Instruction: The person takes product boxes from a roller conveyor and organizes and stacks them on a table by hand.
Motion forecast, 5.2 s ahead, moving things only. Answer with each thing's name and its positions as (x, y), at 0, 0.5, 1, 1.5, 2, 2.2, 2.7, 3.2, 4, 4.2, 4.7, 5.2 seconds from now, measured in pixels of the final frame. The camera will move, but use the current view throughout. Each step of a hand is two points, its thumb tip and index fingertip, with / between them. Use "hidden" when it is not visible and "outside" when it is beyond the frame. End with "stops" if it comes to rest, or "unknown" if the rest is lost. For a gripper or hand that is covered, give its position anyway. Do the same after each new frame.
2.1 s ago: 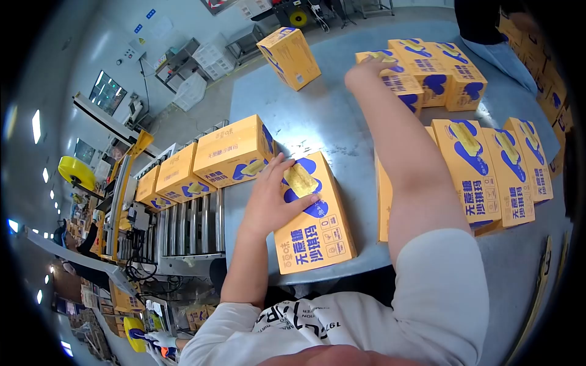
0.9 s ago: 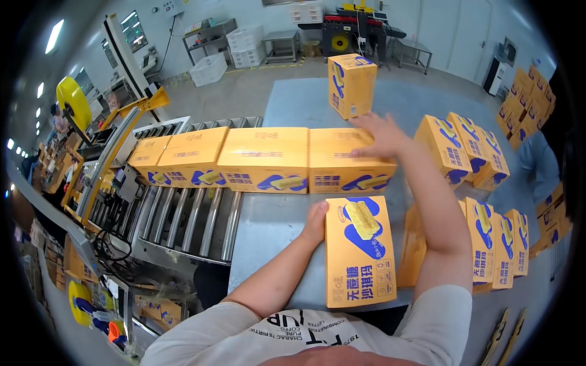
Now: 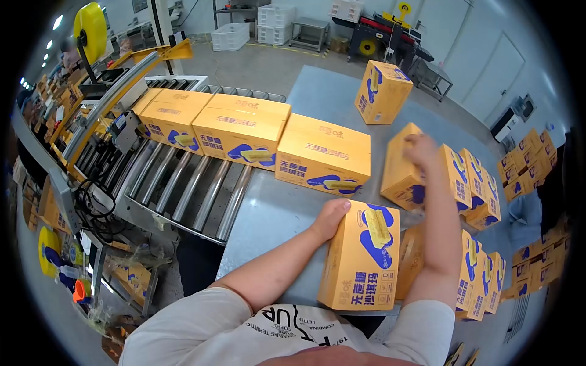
yellow snack carton: (406, 167) (441, 178) (441, 178) (441, 178) (441, 178) (441, 178) (441, 178) hidden hidden hidden hidden hidden
yellow snack carton: (323, 154) (323, 154) (359, 145) (386, 158) (442, 174) (485, 201) stops
yellow snack carton: (240, 131) (240, 131) (240, 131) (240, 131) (240, 131) (240, 131) (240, 131) (375, 167) (417, 192) (418, 190) (448, 189) (460, 193)
yellow snack carton: (176, 119) (176, 119) (176, 119) (176, 119) (176, 119) (176, 119) (176, 119) (176, 119) (176, 119) (176, 119) (176, 119) (277, 195)
yellow carton with open flaps: hidden (151, 116) (151, 116) (151, 116) (151, 116) (151, 116) (151, 116) (151, 116) (151, 116) (151, 116) (151, 116) (211, 138)
left hand: (348, 202)/(357, 211) (349, 202)/(357, 212) (349, 203)/(357, 213) (350, 202)/(356, 210) (349, 201)/(354, 212) (347, 201)/(353, 212) (345, 200)/(356, 207) (345, 201)/(357, 206) (349, 200)/(359, 209) (351, 199)/(360, 205) (342, 188)/(352, 198) (252, 158)/(247, 145)
right hand: (410, 151)/(409, 139) (387, 150)/(394, 136) (374, 170)/(380, 126) (374, 150)/(378, 136) (416, 167)/(423, 154) (402, 164)/(409, 151) (391, 170)/(399, 157) (401, 162)/(403, 155) (413, 180)/(422, 135) (423, 193)/(429, 145) (435, 126)/(447, 125) (358, 167)/(343, 114)

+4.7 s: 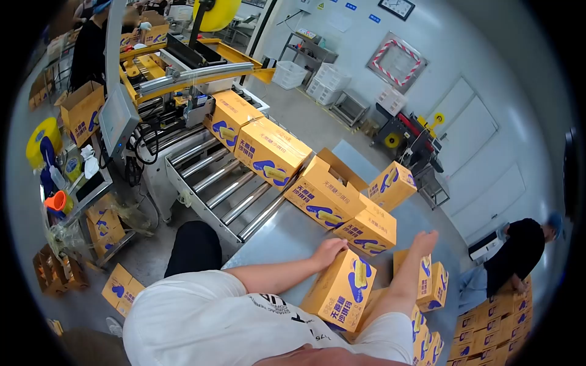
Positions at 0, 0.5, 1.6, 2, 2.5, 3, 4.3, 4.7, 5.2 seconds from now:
yellow snack carton: (368, 227) (365, 231) (383, 233) (401, 249) (413, 259) (467, 268) hidden outside hidden
yellow carton with open flaps: (327, 190) (333, 190) (335, 193) (359, 215) (370, 225) (422, 223) outside outside outside
yellow snack carton: (272, 153) (272, 153) (276, 151) (304, 176) (316, 188) (343, 163) outside outside outside
yellow snack carton: (231, 117) (231, 117) (233, 112) (247, 122) (254, 123) (275, 100) (398, 348) outside outside
left hand: (345, 241)/(347, 251) (310, 195)/(310, 186) (247, 144)/(282, 125) (272, 165)/(308, 152) (289, 180)/(324, 166) (306, 170)/(350, 142) unknown
right hand: (420, 225)/(428, 228) (357, 232)/(362, 193) (346, 225)/(353, 191) (369, 249)/(376, 210) (381, 257)/(386, 222) (424, 262)/(436, 225) unknown

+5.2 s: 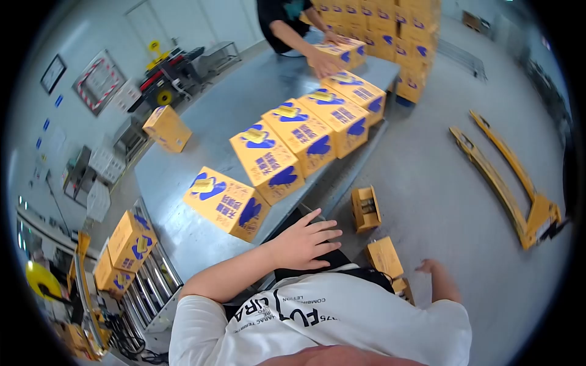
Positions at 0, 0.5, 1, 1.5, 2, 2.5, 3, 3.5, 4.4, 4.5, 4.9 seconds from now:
yellow snack carton: (226, 203) (226, 203) (239, 191) (254, 196) stops
yellow snack carton: (131, 240) (131, 240) (131, 240) (131, 240) (160, 193) (152, 188) (169, 154) (160, 157) stops
yellow snack carton: (112, 273) (112, 273) (112, 273) (112, 273) (112, 273) (112, 273) (112, 273) (112, 273) (92, 226) (90, 225) (111, 209)
left hand: (327, 264)/(338, 246) (206, 214)/(193, 195) (228, 194)/(204, 178) (139, 244)/(137, 239) (126, 296)/(137, 294) (121, 288)/(137, 293) (147, 262)/(146, 272) (136, 260)/(135, 268) (111, 255)/(117, 264) (110, 257)/(115, 266) (157, 280)/(165, 288)
right hand: (414, 273)/(422, 263) (335, 107)/(359, 105) (268, 79)/(272, 73) (169, 170)/(167, 162) (168, 165)/(167, 155) (180, 189)/(161, 173) (191, 154)/(190, 134) (179, 159)/(183, 149) (177, 183)/(156, 165) (176, 175)/(155, 159) (184, 162)/(174, 158)

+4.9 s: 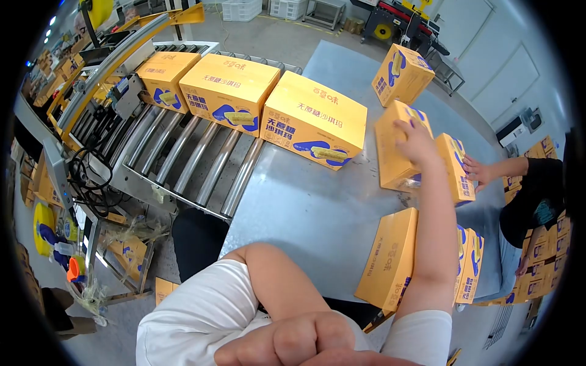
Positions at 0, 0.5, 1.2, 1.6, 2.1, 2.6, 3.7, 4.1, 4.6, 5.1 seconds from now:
yellow snack carton: (403, 146) (468, 182) (468, 182) (468, 182) hidden hidden hidden hidden hidden hidden
yellow snack carton: (314, 119) (314, 119) (383, 151) (402, 146) (429, 157) (435, 159) (487, 188) stops
yellow snack carton: (229, 92) (229, 92) (229, 92) (229, 92) (229, 92) (229, 92) (388, 142) (418, 157) (467, 175) (481, 169)
left hand: (301, 364)/outside outside (300, 351)/outside outside outside unknown
right hand: (402, 144)/(398, 123) (425, 144)/(431, 139) (384, 150)/(395, 118) (386, 151)/(401, 110) (403, 142)/(415, 128) (427, 136)/(427, 130) (398, 170)/(399, 121) (419, 182)/(420, 126) (446, 194)/(460, 158) (429, 146)/(446, 126)

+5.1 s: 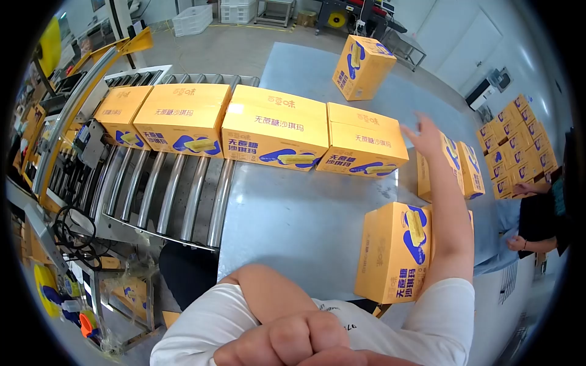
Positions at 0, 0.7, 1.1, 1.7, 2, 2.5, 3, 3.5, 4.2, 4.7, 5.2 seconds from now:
yellow snack carton: (277, 128) (277, 128) (351, 134) (336, 144) stops
yellow snack carton: (183, 119) (183, 119) (183, 119) (198, 144) (51, 175) (269, 151) (401, 154) (453, 151) stops
left hand: (265, 365)/outside (188, 364)/outside outside (152, 356)/outside (153, 355)/outside (171, 351)/outside (190, 362)/outside outside outside outside (327, 351)/(307, 361)
right hand: (401, 135)/(416, 111) (336, 121)/(351, 89) (342, 124)/(368, 88) (324, 159)/(314, 106) (295, 157)/(288, 117) (323, 158)/(324, 135) (396, 149)/(401, 140) (370, 142)/(375, 132) (374, 134)/(378, 127) stops

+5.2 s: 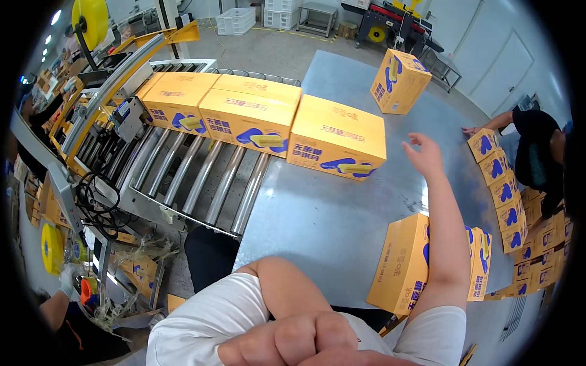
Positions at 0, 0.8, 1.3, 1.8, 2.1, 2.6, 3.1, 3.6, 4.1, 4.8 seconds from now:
yellow snack carton: (337, 137) (400, 151) (447, 153) (462, 167) (481, 183) stops
yellow snack carton: (249, 113) (249, 113) (249, 113) (249, 113) (249, 113) (406, 164) (406, 166) (414, 153) (446, 169) (460, 174)
yellow snack carton: (180, 102) (180, 102) (180, 102) (180, 102) (180, 102) (180, 102) (180, 102) (180, 102) (180, 102) (419, 165)
left hand: (335, 340)/(314, 346) (236, 358)/outside outside (347, 357)/outside (331, 359)/outside (321, 361)/outside outside outside outside outside
right hand: (405, 145)/(411, 136) (389, 179)/(394, 127) (398, 149)/(417, 118) (443, 165)/(447, 151) (420, 147)/(430, 136) (407, 143)/(414, 130) (390, 175)/(393, 130) (408, 145)/(408, 126) (450, 159)/(448, 147) (397, 147)/(407, 128)

